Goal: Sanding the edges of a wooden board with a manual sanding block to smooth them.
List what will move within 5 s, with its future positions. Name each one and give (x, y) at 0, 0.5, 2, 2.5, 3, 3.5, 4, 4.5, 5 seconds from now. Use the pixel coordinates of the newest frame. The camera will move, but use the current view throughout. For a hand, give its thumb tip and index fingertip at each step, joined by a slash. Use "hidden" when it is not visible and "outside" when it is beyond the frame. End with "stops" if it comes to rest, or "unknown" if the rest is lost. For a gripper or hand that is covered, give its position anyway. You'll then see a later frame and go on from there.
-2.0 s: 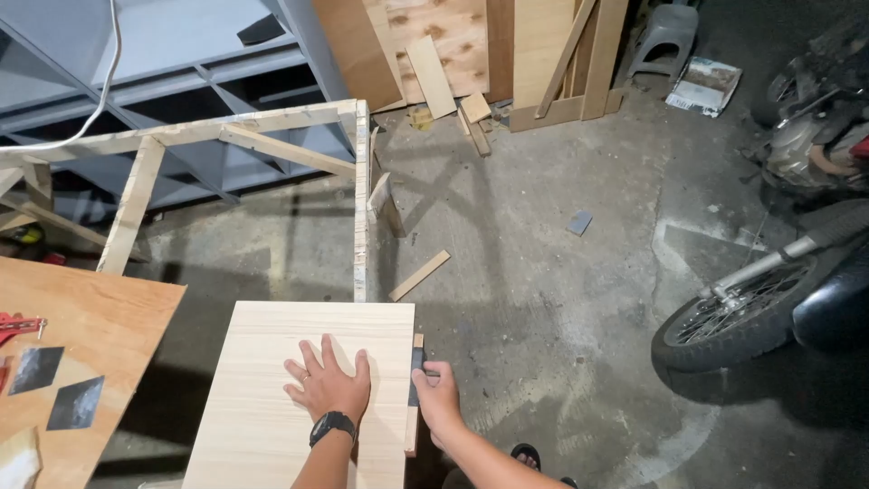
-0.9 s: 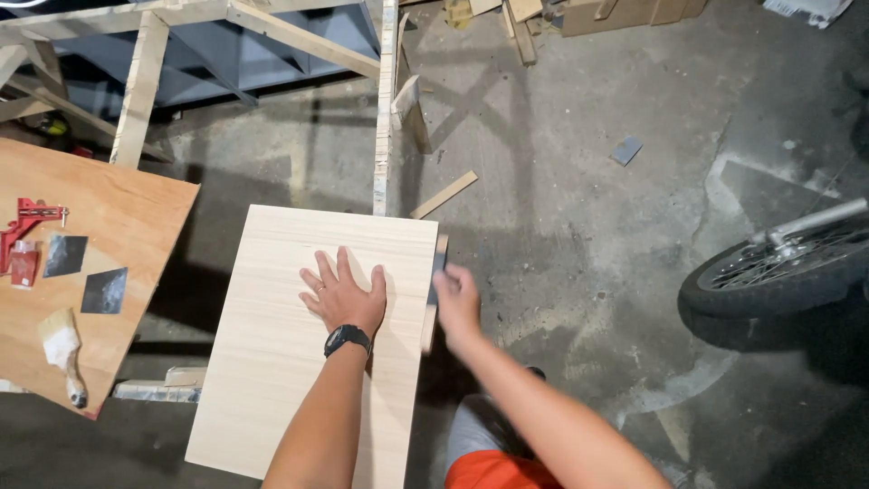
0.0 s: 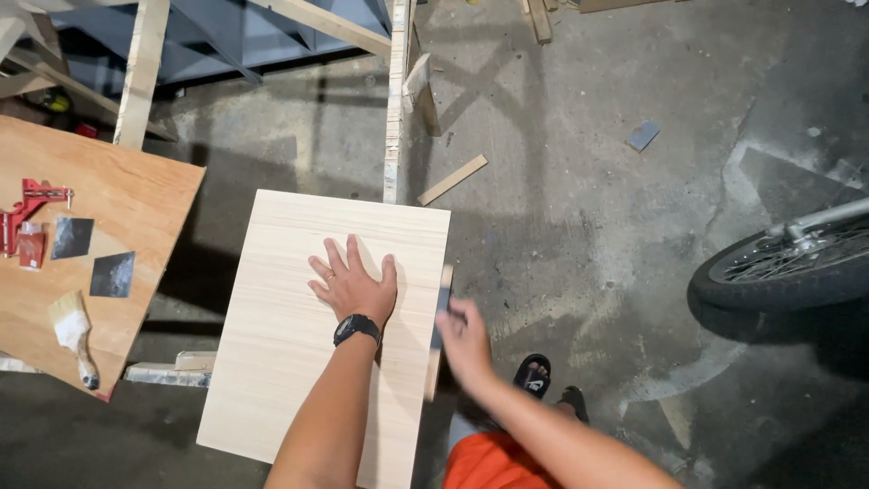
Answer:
wooden sanding block with gray sandpaper: (439, 331) (446, 282) (451, 262) (446, 298) (442, 324) (439, 349) (438, 348) (446, 308) (450, 272)
right hand: (439, 314)/(450, 303) (446, 264)/(457, 256) (451, 245)/(459, 238) (444, 282)/(457, 272) (439, 305)/(451, 296) (439, 334)/(446, 321) (433, 330)/(444, 319) (443, 290)/(453, 282) (448, 256)/(457, 249)

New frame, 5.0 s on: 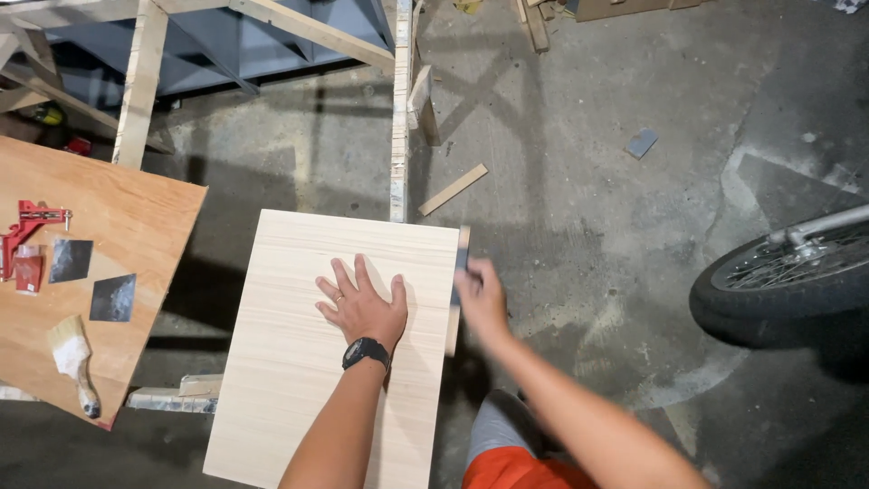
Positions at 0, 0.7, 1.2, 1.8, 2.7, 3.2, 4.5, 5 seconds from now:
wooden sanding block with gray sandpaper: (458, 289) (447, 374) (451, 339) (492, 234) (533, 304) (505, 309) (478, 347) (464, 357)
right hand: (455, 273)/(464, 266) (446, 362)/(453, 347) (450, 322)/(462, 309) (493, 215)/(504, 212) (539, 283)/(537, 274) (508, 289)/(507, 280) (482, 323)/(481, 315) (468, 334)/(469, 327)

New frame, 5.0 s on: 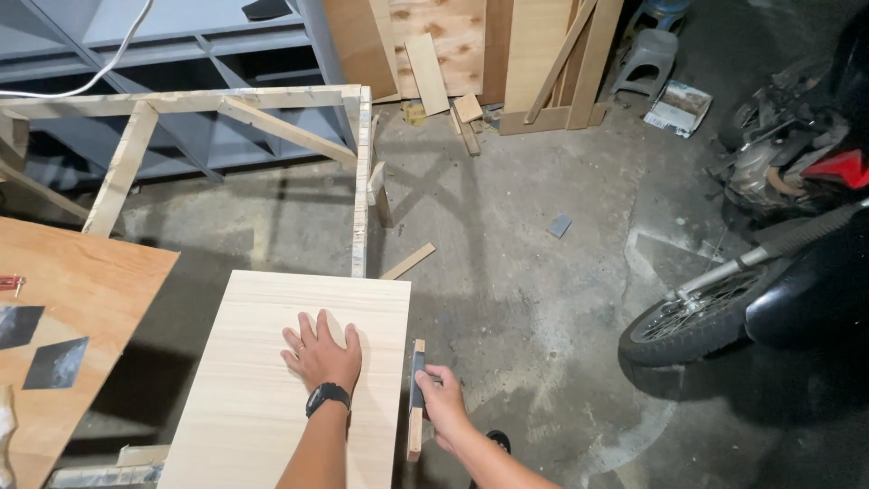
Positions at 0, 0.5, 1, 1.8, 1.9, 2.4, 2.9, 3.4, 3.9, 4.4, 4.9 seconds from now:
wooden sanding block with gray sandpaper: (417, 397) (407, 406) (406, 405) (410, 415) (410, 420) (406, 433) stops
left hand: (350, 329)/(322, 314) (364, 363)/(343, 328) (361, 399)/(354, 362) (360, 402)/(353, 365) (359, 407)/(356, 370) (356, 419)/(351, 373) (361, 380)/(361, 342) stops
right hand: (420, 373)/(421, 370) (408, 388)/(415, 378) (409, 389)/(414, 380) (410, 396)/(415, 386) (411, 402)/(416, 392) (407, 414)/(412, 401) (410, 413)/(416, 402) (408, 414)/(416, 401) (408, 419)/(417, 404) (411, 416)/(416, 407) (414, 414)/(415, 406)

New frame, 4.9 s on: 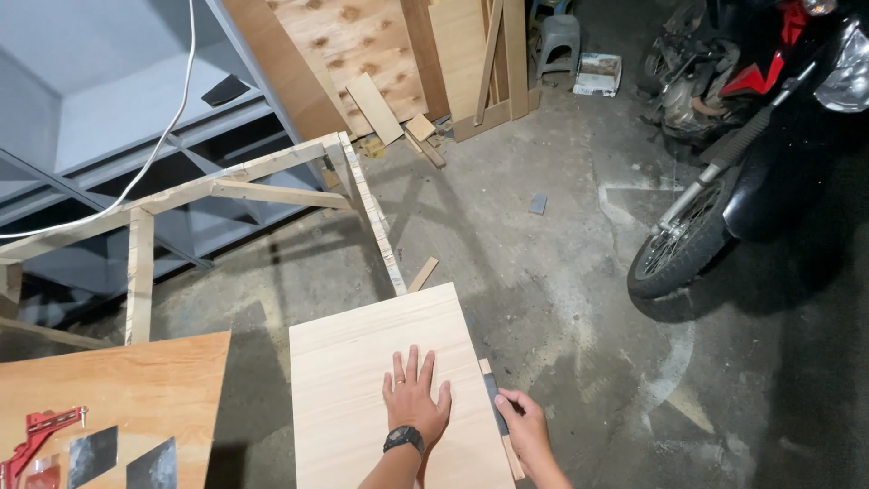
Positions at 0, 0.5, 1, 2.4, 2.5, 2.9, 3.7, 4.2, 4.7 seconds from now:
wooden sanding block with gray sandpaper: (501, 416) (491, 392) (487, 378) (484, 369) (485, 371) (500, 417) (492, 399) (501, 421) (469, 329)
right hand: (500, 398)/(496, 393) (490, 375)/(488, 369) (485, 362)/(482, 358) (481, 354)/(481, 348) (482, 358)/(481, 350) (497, 405)/(496, 396) (488, 389)/(488, 379) (498, 413)/(499, 403) (465, 316)/(467, 311)

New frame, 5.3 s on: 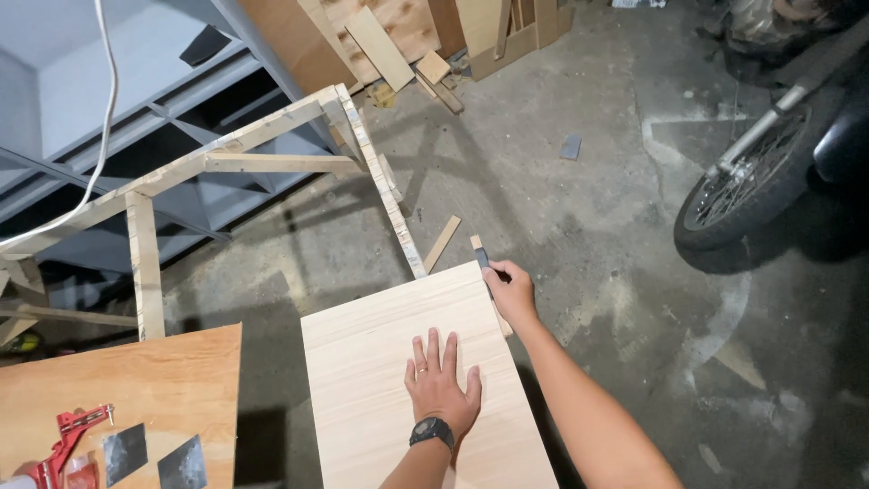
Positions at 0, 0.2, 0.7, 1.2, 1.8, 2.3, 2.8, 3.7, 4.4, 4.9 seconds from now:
wooden sanding block with gray sandpaper: (490, 284) (513, 339) (537, 411) (535, 406) (530, 388) (532, 389) (513, 339) (543, 424) (533, 392) (522, 352)
right hand: (487, 270)/(486, 266) (508, 328)/(510, 315) (535, 399)/(534, 388) (534, 394)/(532, 383) (529, 386)/(527, 380) (531, 387)/(529, 379) (508, 325)/(508, 315) (539, 409)/(539, 395) (528, 379)/(529, 366) (517, 341)/(516, 328)

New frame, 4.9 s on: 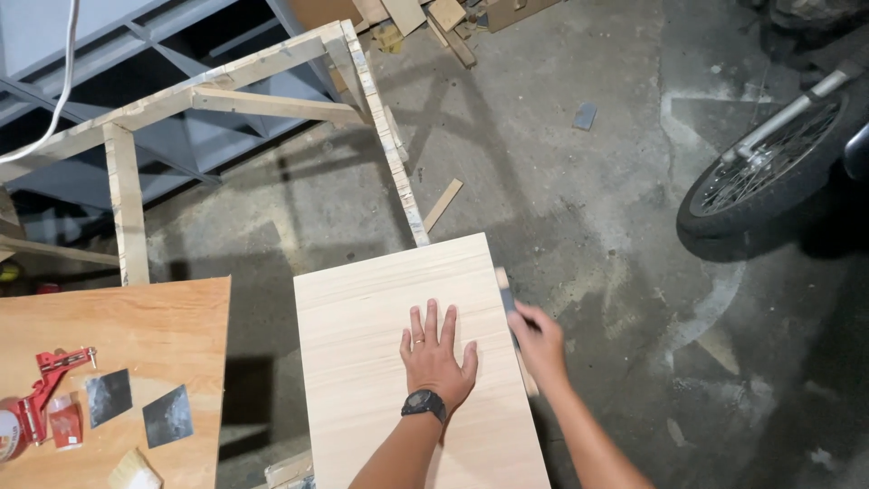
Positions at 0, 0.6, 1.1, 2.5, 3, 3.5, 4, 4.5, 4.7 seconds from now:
wooden sanding block with gray sandpaper: (516, 329) (508, 296) (496, 251) (502, 280) (503, 297) (516, 263) (528, 388) (493, 263) (512, 337)
right hand: (513, 318)/(512, 304) (505, 284)/(505, 273) (492, 238)/(494, 230) (495, 265)/(500, 258) (499, 283)/(501, 273) (517, 250)/(519, 241) (529, 377)/(528, 367) (491, 250)/(493, 241) (512, 325)/(513, 314)

